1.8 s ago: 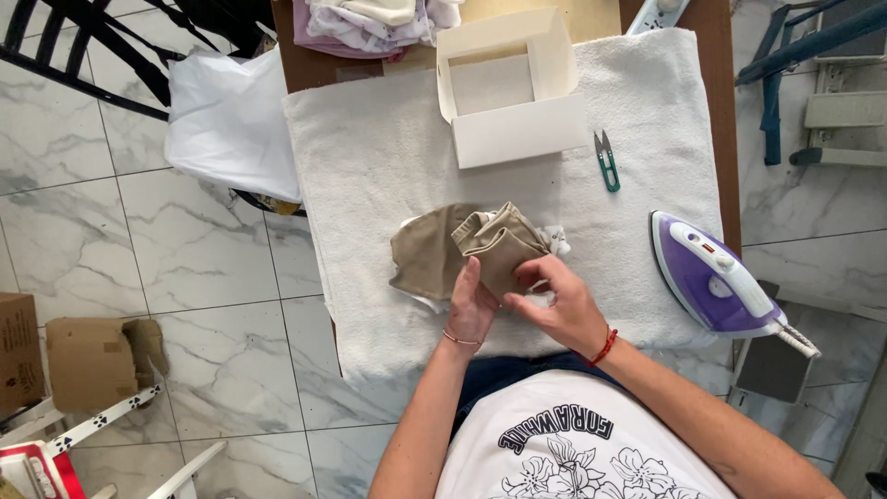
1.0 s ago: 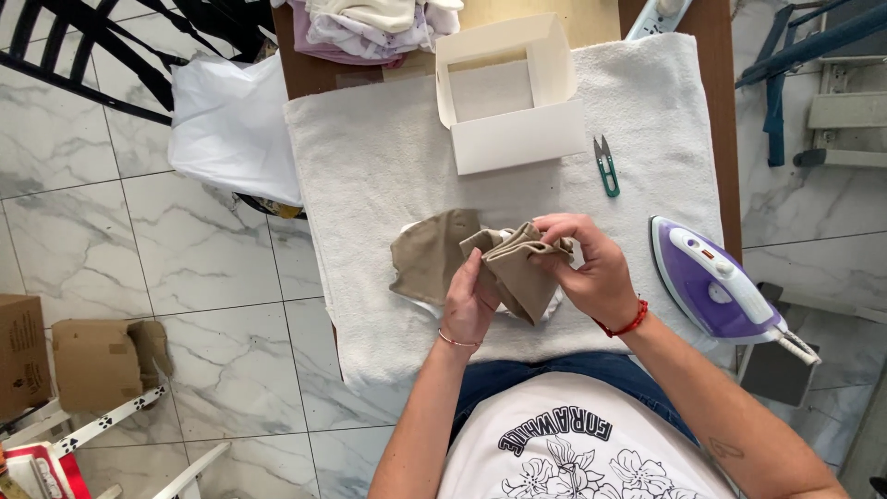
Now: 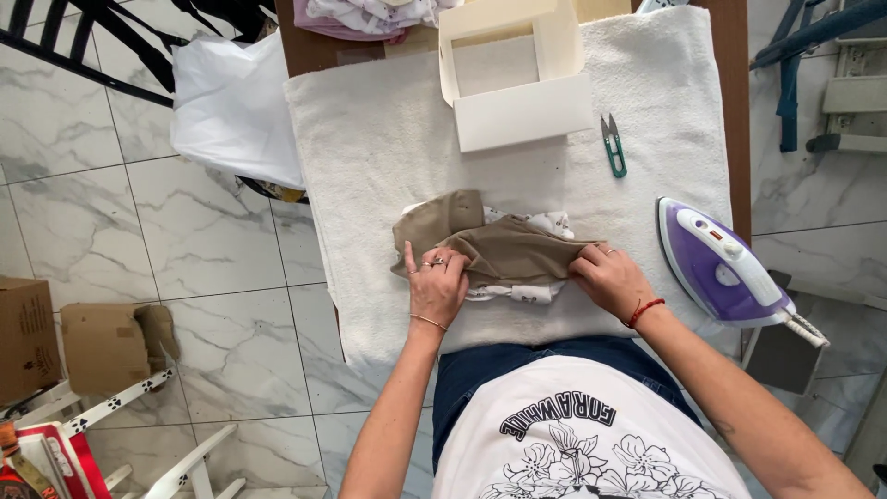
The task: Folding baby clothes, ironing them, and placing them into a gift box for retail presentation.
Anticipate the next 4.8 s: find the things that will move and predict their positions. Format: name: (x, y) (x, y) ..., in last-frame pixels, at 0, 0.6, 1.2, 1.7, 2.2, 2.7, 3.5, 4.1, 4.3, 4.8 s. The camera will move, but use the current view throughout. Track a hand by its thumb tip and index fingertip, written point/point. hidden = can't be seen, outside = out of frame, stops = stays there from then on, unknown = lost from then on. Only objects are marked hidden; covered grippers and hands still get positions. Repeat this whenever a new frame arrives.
khaki baby pants: (516, 254) (511, 254) (506, 256) (512, 255) (564, 255) (562, 254) (603, 80) (514, 164) (519, 167) (510, 166)
white gift box with window lid: (514, 80) (514, 80) (514, 80) (514, 80) (514, 80) (514, 80) (508, 99) (529, 129) (529, 124) (521, 126)
left hand: (462, 273)/(467, 262) (444, 268)/(448, 274) (499, 273)/(479, 233) (445, 264)/(430, 253) (538, 281)/(542, 264) (543, 246)/(518, 233) (503, 168)/(501, 163) (497, 205)/(496, 201) (494, 205)/(490, 201) (457, 202)/(455, 199)
right hand: (575, 273)/(577, 270) (585, 274)/(583, 275) (518, 288)/(505, 251) (544, 285)/(534, 259) (586, 265)/(596, 243) (585, 267)/(613, 244) (632, 85)/(656, 51) (543, 162)/(546, 138) (542, 166)/(545, 141) (528, 172)/(526, 144)

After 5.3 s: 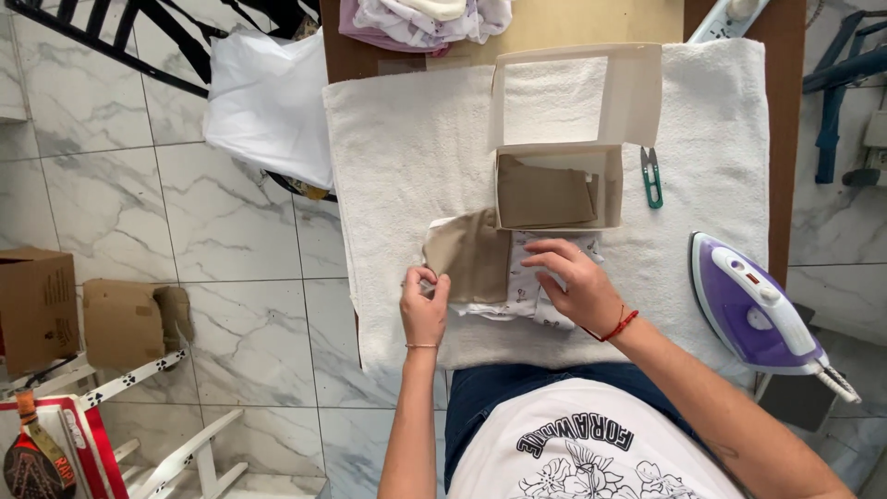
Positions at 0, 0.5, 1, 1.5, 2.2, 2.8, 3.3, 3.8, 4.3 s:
khaki baby hat with ears: (468, 258) (524, 259) (548, 307) (556, 310) (567, 186) stops
white printed baby bodysuit: (524, 284) (524, 284) (524, 284) (524, 284) (524, 284) (515, 277) (603, 342) (574, 325) (563, 308)
left hand: (445, 274)/(435, 284) (531, 300)/(523, 284) (512, 324)/(514, 317) (516, 304)/(519, 294) (521, 247)/(532, 215) (481, 305)/(482, 305) (515, 318)/(519, 304) (531, 363)/(533, 364) (528, 335)/(514, 329)
right hand: (542, 272)/(525, 264) (603, 331)/(596, 308) (604, 352)/(612, 279) (633, 291)/(637, 282) (625, 209)/(619, 202) (559, 327)/(568, 311) (695, 293)/(711, 284) (656, 369)/(641, 361) (635, 322)/(632, 315)

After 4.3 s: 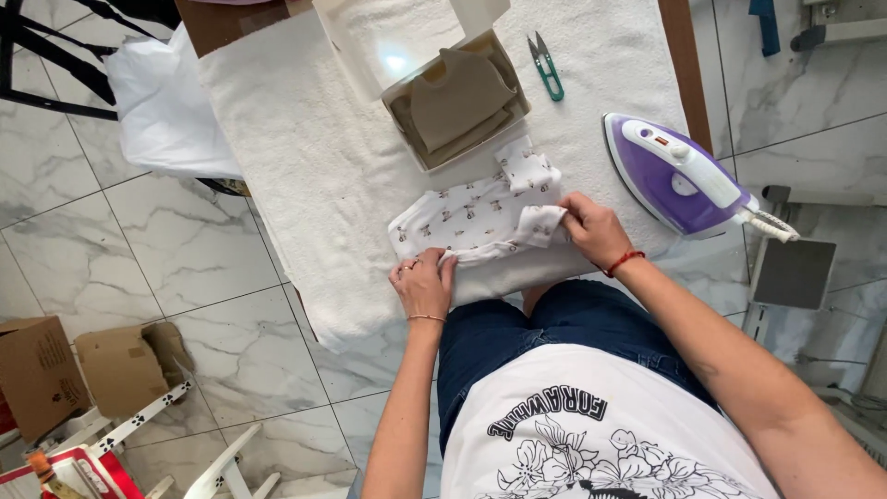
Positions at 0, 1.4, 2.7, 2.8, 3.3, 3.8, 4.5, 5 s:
white printed baby bodysuit: (478, 219) (473, 210) (496, 206) (494, 211) (484, 219) (483, 220) (471, 225) (510, 198)
left hand: (456, 258)/(444, 256) (511, 212)/(486, 205) (433, 226)/(443, 218) (432, 224)/(443, 224) (475, 226)/(469, 224) (470, 215)/(458, 210) (430, 249)/(414, 239) (441, 213)/(475, 221)
right hand: (560, 216)/(555, 210) (552, 230)/(549, 212) (540, 199)/(554, 192) (552, 208)/(567, 207) (527, 228)/(520, 212) (526, 197)/(530, 194) (475, 266)/(458, 229) (487, 257)/(489, 235)

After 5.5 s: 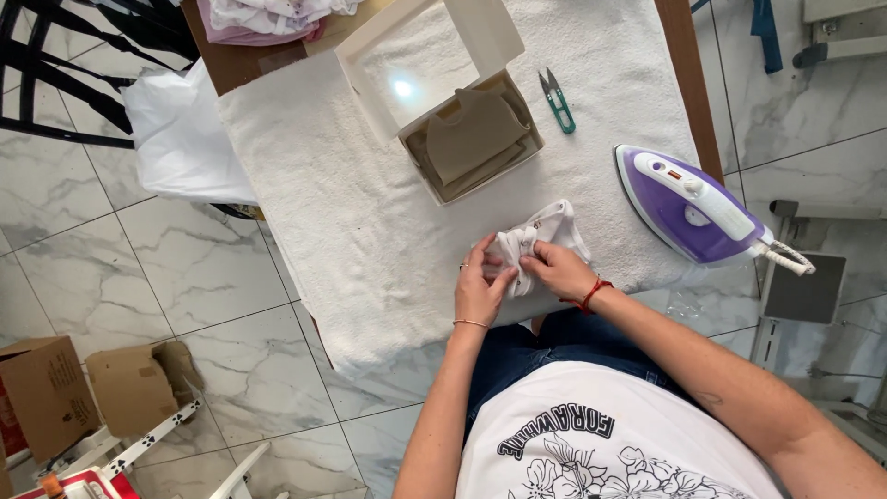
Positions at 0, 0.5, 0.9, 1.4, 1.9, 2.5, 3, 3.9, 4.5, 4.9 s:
white printed baby bodysuit: (536, 244) (537, 245) (524, 251) (497, 261) (505, 259) (500, 259) (488, 261) (501, 256) stops
left hand: (514, 269)/(492, 235) (508, 266)/(496, 230) (473, 276)/(454, 260) (412, 289)/(421, 288) (450, 271)/(459, 269) (438, 268)/(449, 264) (471, 275)/(467, 244) (437, 288)/(423, 293) (453, 283)/(435, 290) (427, 268)/(434, 268)
right hand: (519, 258)/(531, 268) (510, 278)/(525, 253) (490, 285)/(472, 272) (495, 288)/(477, 279) (542, 214)/(539, 221) (547, 213)/(541, 223) (505, 255)/(491, 244) (485, 307)/(465, 279) (478, 285)/(465, 259) (475, 282)/(460, 264)

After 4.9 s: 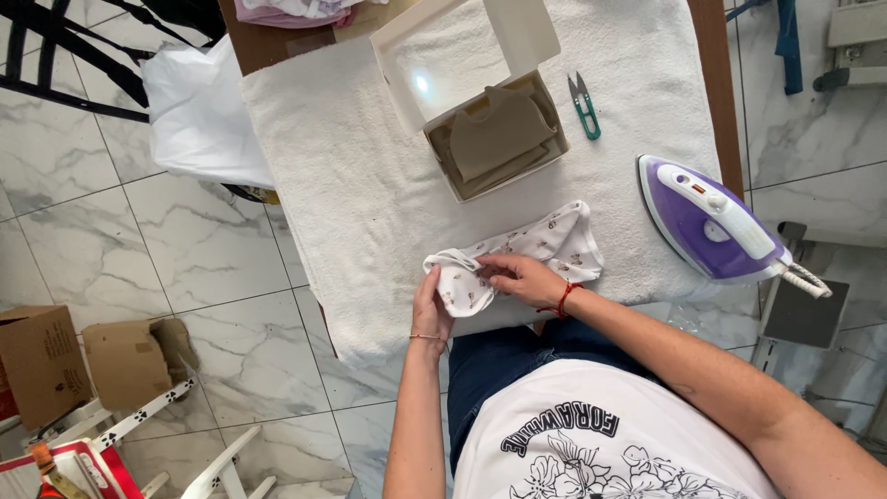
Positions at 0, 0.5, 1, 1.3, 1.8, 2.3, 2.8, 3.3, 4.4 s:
left hand: (442, 263)/(450, 263) (453, 272)/(445, 261) (442, 275)/(449, 251) (455, 253)/(456, 243) (502, 314)/(483, 284) (492, 310)/(492, 306) (536, 241)/(530, 219) (531, 204)/(513, 202) (445, 267)/(420, 257)
right hand: (490, 280)/(475, 262) (494, 277)/(476, 262) (538, 257)/(522, 248) (537, 261)/(527, 218) (546, 285)/(549, 245) (594, 261)/(585, 261) (583, 243)/(591, 258) (569, 270)/(571, 253) (502, 304)/(502, 290)

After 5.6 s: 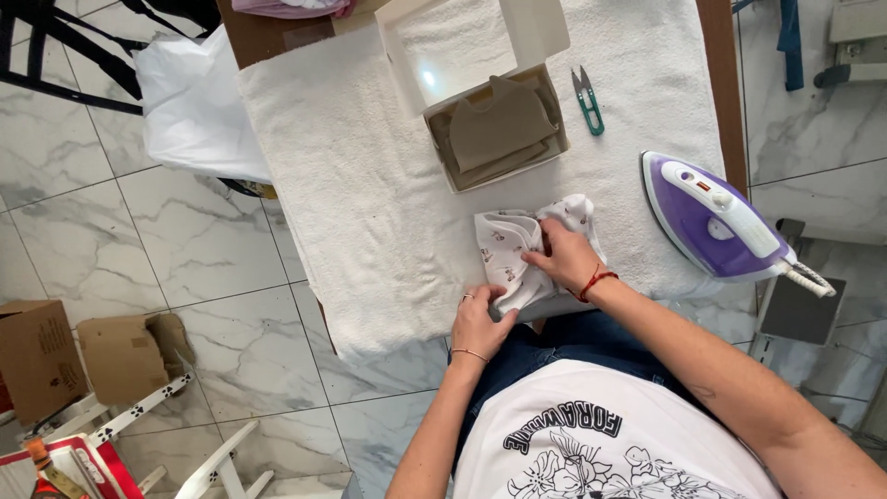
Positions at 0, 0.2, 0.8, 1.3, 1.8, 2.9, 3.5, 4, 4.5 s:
white printed baby bodysuit: (531, 254) (529, 257) (531, 261) (522, 265) (524, 269) (527, 262) (515, 257) (496, 245) (505, 251)
left hand: (516, 315)/(502, 294) (505, 317)/(496, 291) (500, 317)/(492, 320) (497, 315)/(502, 321) (496, 309)/(472, 315) (498, 305)/(484, 302) (515, 307)/(504, 297) (476, 277)/(473, 281) (469, 267)/(465, 276)
right hand: (523, 256)/(538, 235) (519, 246)/(523, 226) (515, 265)/(513, 264) (520, 272)/(506, 271) (467, 235)/(463, 240) (499, 223)/(485, 219) (554, 239)/(536, 231) (547, 227)/(526, 230) (540, 237)/(552, 231)

